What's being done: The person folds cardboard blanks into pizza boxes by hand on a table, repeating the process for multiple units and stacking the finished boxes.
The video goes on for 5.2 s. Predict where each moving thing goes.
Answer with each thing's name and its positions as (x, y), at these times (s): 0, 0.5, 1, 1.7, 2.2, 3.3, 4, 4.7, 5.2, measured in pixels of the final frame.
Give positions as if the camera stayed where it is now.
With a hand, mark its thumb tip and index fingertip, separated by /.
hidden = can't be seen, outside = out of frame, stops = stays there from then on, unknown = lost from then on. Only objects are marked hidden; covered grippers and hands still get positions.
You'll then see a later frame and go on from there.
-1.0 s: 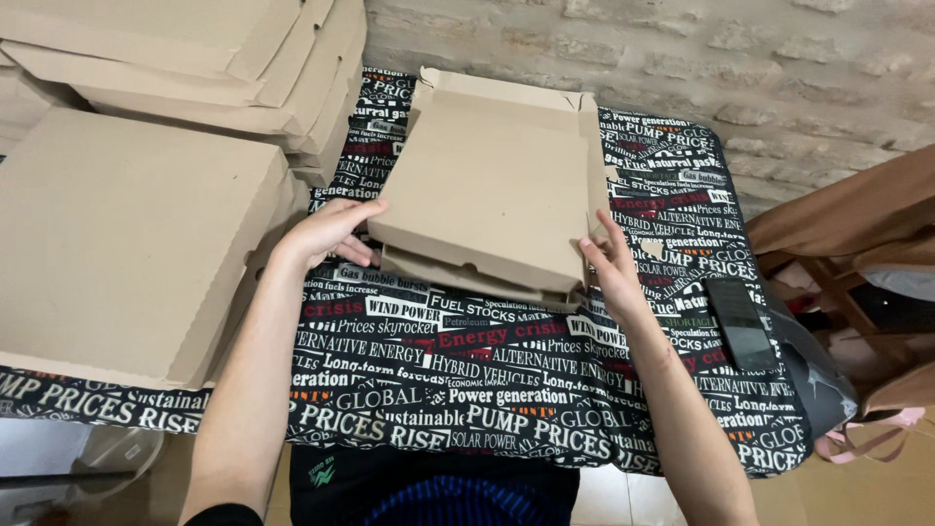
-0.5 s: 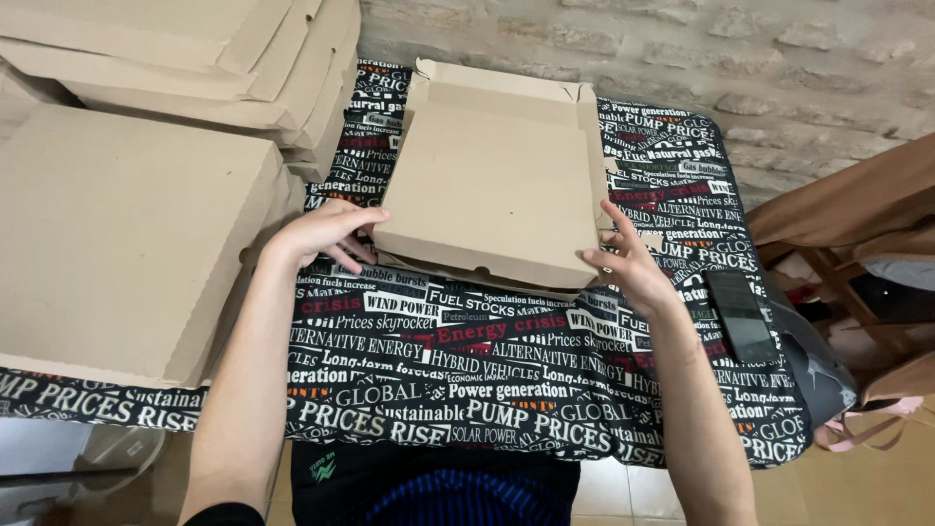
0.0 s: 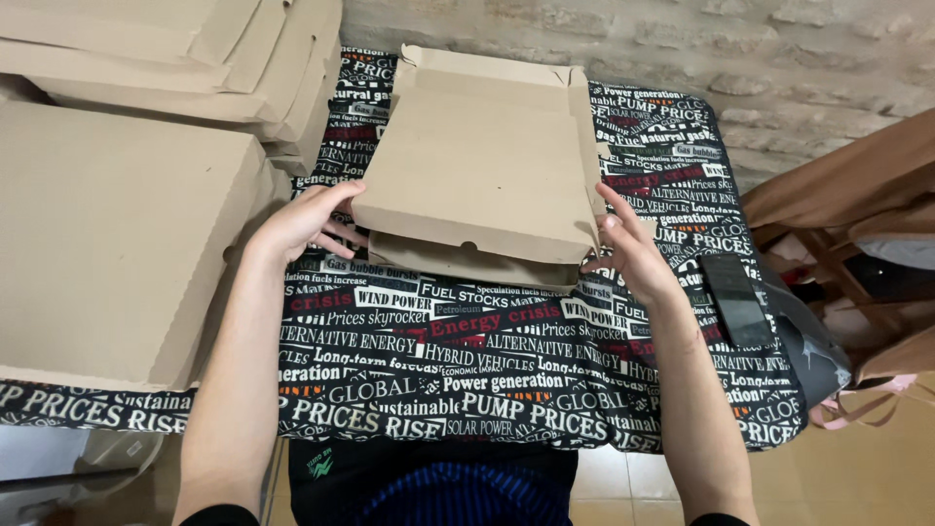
left hand: (371, 181)/(376, 205) (384, 227)/(372, 249) (387, 210)/(384, 232) (400, 235)/(376, 253) (412, 279)/(374, 210) (418, 279)/(403, 226) (409, 277)/(404, 230) (401, 284)/(398, 234) (412, 276)/(412, 232)
right hand: (607, 218)/(600, 186) (579, 266)/(590, 209) (572, 302)/(569, 200) (573, 264)/(580, 195) (576, 268)/(579, 213) (576, 262)/(576, 220) (580, 266)/(581, 230) (584, 271)/(580, 233) (586, 260)/(573, 215)

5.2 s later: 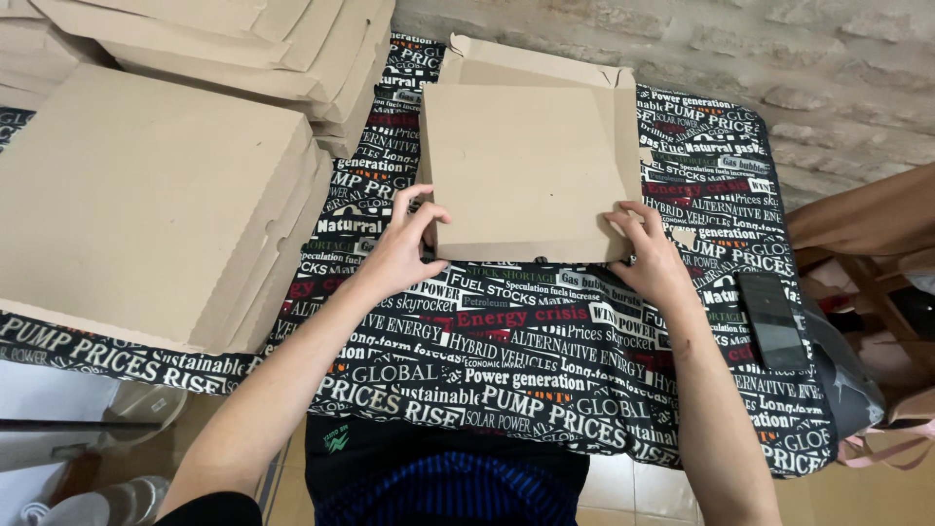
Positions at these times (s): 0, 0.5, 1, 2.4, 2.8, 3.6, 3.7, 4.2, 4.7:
brown cardboard pizza box: (530, 161) (532, 148) (535, 168) (533, 178) (530, 194) (512, 151) (512, 152) (537, 134) (477, 223)
left hand: (441, 265)/(444, 222) (449, 227)/(455, 209) (412, 203)/(427, 182) (454, 213)/(456, 197) (432, 218)/(431, 206) (416, 182)/(393, 140) (417, 185)/(396, 141) (420, 199)/(378, 151) (293, 267)/(264, 273)
right hand: (616, 265)/(608, 219) (633, 234)/(637, 199) (608, 238)/(630, 220) (630, 224)/(637, 204) (620, 235)/(618, 203) (589, 241)/(596, 207) (588, 242)/(597, 206) (584, 244)/(603, 199) (583, 268)/(583, 237)

